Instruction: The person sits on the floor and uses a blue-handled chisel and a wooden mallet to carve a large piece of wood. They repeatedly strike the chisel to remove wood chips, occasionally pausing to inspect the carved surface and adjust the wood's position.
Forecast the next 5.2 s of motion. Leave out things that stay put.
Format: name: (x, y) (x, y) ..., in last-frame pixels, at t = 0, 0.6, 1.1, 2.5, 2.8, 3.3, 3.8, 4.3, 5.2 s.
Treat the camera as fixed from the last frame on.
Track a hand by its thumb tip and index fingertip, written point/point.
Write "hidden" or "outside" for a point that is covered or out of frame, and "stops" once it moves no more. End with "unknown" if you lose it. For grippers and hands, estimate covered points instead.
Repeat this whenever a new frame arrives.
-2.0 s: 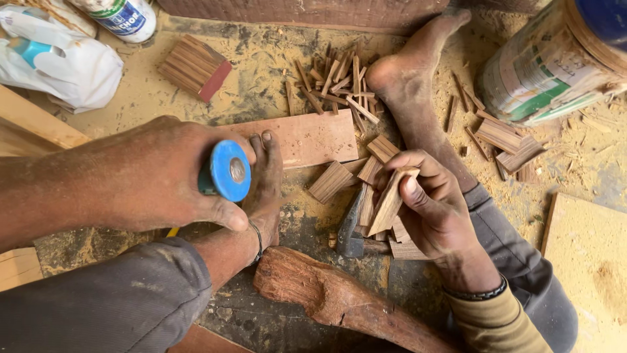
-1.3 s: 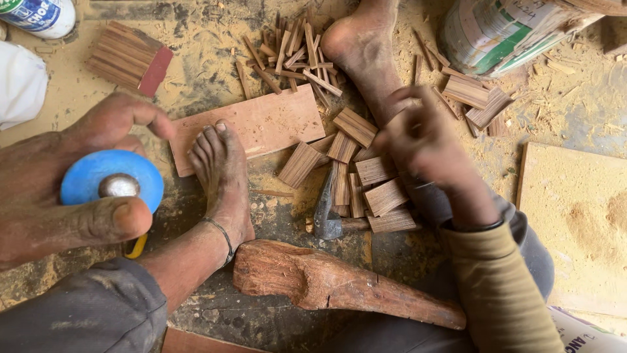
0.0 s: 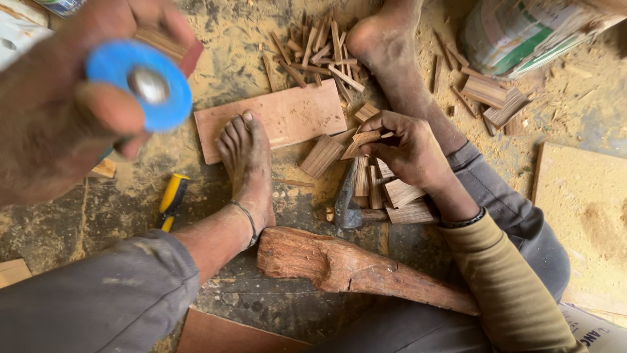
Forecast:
blue-handled chisel: (137, 88) (135, 84) (54, 116) (99, 106) (134, 66) (143, 75) (93, 94) (153, 110) (139, 197)
yellow and black chisel: (170, 204) (170, 204) (170, 204) (170, 204) (170, 204) (170, 204) (170, 204) (170, 204) (19, 31)
wooden mallet: (358, 268) (358, 268) (358, 268) (358, 268) (358, 268) (358, 268) (338, 256) (360, 260) (344, 256)
left hand: (261, 132)/(260, 121) (161, 99)/(221, 39) unknown
right hand: (362, 151)/(364, 136) (319, 145)/(320, 139) (310, 152)/(309, 139) (290, 150)/(288, 120) (295, 134)/(297, 101) (344, 34)/outside (348, 11)/outside (390, 22)/outside (365, 17)/outside

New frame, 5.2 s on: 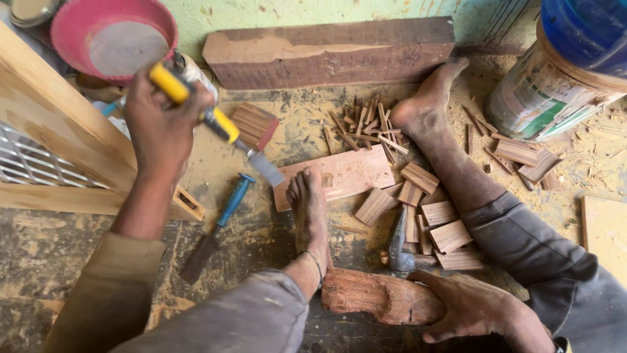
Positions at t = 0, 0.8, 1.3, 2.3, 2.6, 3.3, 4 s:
yellow and black chisel: (216, 120) (307, 123) (334, 135) (338, 140) (344, 136) (351, 156) (325, 128)
wooden mallet: (392, 299) (476, 245) (502, 234) (510, 232) (513, 231) (433, 172) (548, 185)
left hand: (200, 91)/(176, 70) (343, 101)/(338, 118) (371, 117)/(359, 136) (371, 116)/(365, 129) (378, 119)/(363, 131) (387, 132)/(379, 124) (362, 107)/(351, 125)
right hand: (400, 94)/(417, 67) outside/(473, 295) (478, 316)/(464, 276) (472, 319)/(461, 277) (473, 316)/(464, 272) (441, 238)/(459, 175) (530, 274)/(510, 233)

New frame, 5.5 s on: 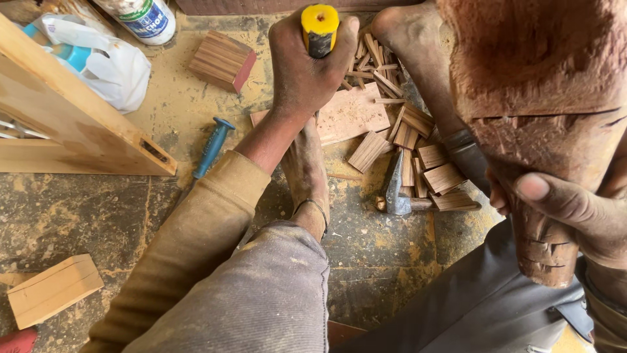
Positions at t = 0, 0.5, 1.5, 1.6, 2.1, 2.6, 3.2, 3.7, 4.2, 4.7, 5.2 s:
yellow and black chisel: (319, 33) (318, 44) (313, 50) (316, 54) (309, 63) (304, 56) (313, 50) (234, 78) (168, 101) (145, 149) (186, 215)
wooden mallet: (544, 113) (577, 128) (447, 101) (434, 101) (436, 104) (432, 110) (519, 92) (382, 111) (401, 226) stops
left hand: (350, 24)/(337, 50) (351, 30)/(341, 51) (354, 37)/(335, 60) (357, 40)/(335, 61) (351, 50)/(329, 68) (342, 43)/(324, 66) (348, 38)/(334, 55) (335, 48)/(317, 27) (327, 137)/(322, 144) (319, 128)/(317, 143) (309, 117)/(311, 138)
right hand: (531, 192)/(512, 153) (557, 179)/(520, 146) (440, 178)/(463, 117) (434, 177)/(452, 122) (433, 184)/(450, 128) (430, 185)/(448, 128) (493, 170)/(518, 136) (427, 205)/(429, 142) (441, 276)/(430, 224) (458, 107)/(454, 84) (458, 61)/(457, 43)

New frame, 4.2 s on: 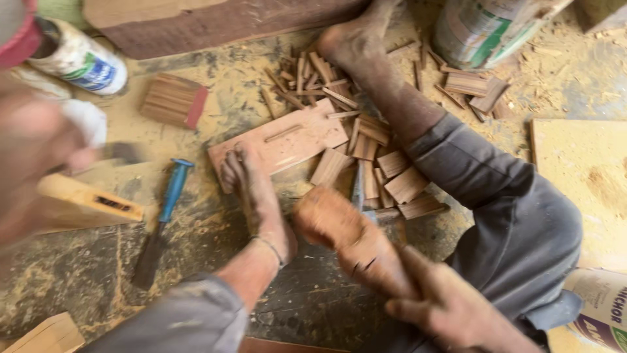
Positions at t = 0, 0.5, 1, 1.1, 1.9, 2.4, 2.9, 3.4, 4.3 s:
yellow and black chisel: (108, 154) (81, 210) (128, 270) (117, 263) (71, 204) (66, 205) (65, 197) (64, 192) (124, 220)
narrow wood strip: (282, 132) (282, 132) (282, 132) (282, 132) (282, 132) (282, 132) (280, 140) (279, 147) hidden
left hand: (278, 162)/(278, 168) (266, 156)/(270, 170) (254, 147)/(261, 167) (253, 146)/(261, 167) (245, 140)/(255, 154) (242, 149)/(256, 150) (244, 149)/(266, 157) (233, 148)/(258, 158) (259, 140)/(266, 150)
right hand: (395, 292)/(383, 239) (403, 116)/(395, 93) (405, 66)/(401, 49) (402, 72)/(395, 58) (360, 125)/(352, 132) (336, 111)/(335, 107) (308, 129)/(291, 120) (273, 152)/(268, 152) (338, 155)/(342, 144)

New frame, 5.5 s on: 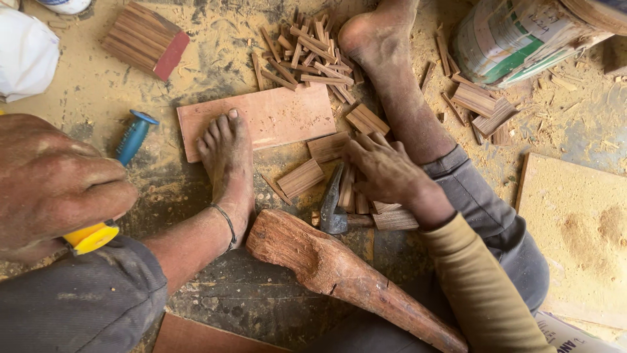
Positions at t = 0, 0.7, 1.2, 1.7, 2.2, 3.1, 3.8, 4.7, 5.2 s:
yellow and black chisel: (86, 233) (83, 230) (105, 230) (259, 185) (265, 189) (260, 203) (255, 199) (275, 206) (273, 195)
thin striped wood slice: hidden (360, 159) (331, 157) (256, 239) (254, 249) (265, 269) (290, 217) (308, 213) (296, 227)
left hand: (239, 115)/(237, 124) (239, 113)/(235, 124) (242, 117)/(242, 126) (253, 211)/(233, 204) (241, 219)/(233, 214) (264, 267)/(264, 237) (258, 231)/(249, 227) (276, 227)/(275, 215) (271, 222)/(261, 224)
right hand: (352, 191)/(341, 154) (352, 170)/(346, 159) (341, 148)/(342, 133) (276, 221)/(279, 191) (273, 230)/(290, 212) (282, 261)/(299, 243) (278, 240)/(304, 199) (289, 228)/(316, 209) (288, 248)/(315, 218)

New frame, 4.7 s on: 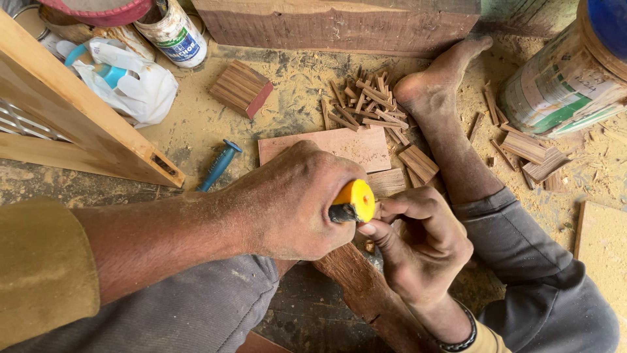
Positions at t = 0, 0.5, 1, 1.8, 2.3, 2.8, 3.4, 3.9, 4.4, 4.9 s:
yellow and black chisel: (353, 202) (351, 193) (304, 140) (335, 199) (310, 197) (291, 184) (285, 185) (279, 185) (263, 193) (267, 198)
thin striped wood slice: (377, 211) (370, 220) (400, 221) (376, 193) (567, 140) stops
pale rectangular wood piece: hidden hidden hidden hidden hidden hidden (426, 178) (386, 182) (445, 210) hidden
left hand: (354, 218)/(351, 210) (349, 214)/(340, 216) (323, 165)/(323, 147) (344, 220)/(354, 203) (326, 220)/(336, 194) (316, 214)/(322, 186) (311, 219)/(314, 201) (306, 212)/(301, 195) (293, 221)/(294, 194) (295, 228)/(299, 193)
right hand: (360, 224)/(382, 210) (362, 236)/(383, 215) (415, 222)/(426, 211) (369, 214)/(367, 191) (464, 179)/(456, 168) (428, 225)/(424, 199) (439, 184)/(439, 155) (411, 166)/(399, 180) (449, 191)/(440, 175) (412, 225)/(415, 194)

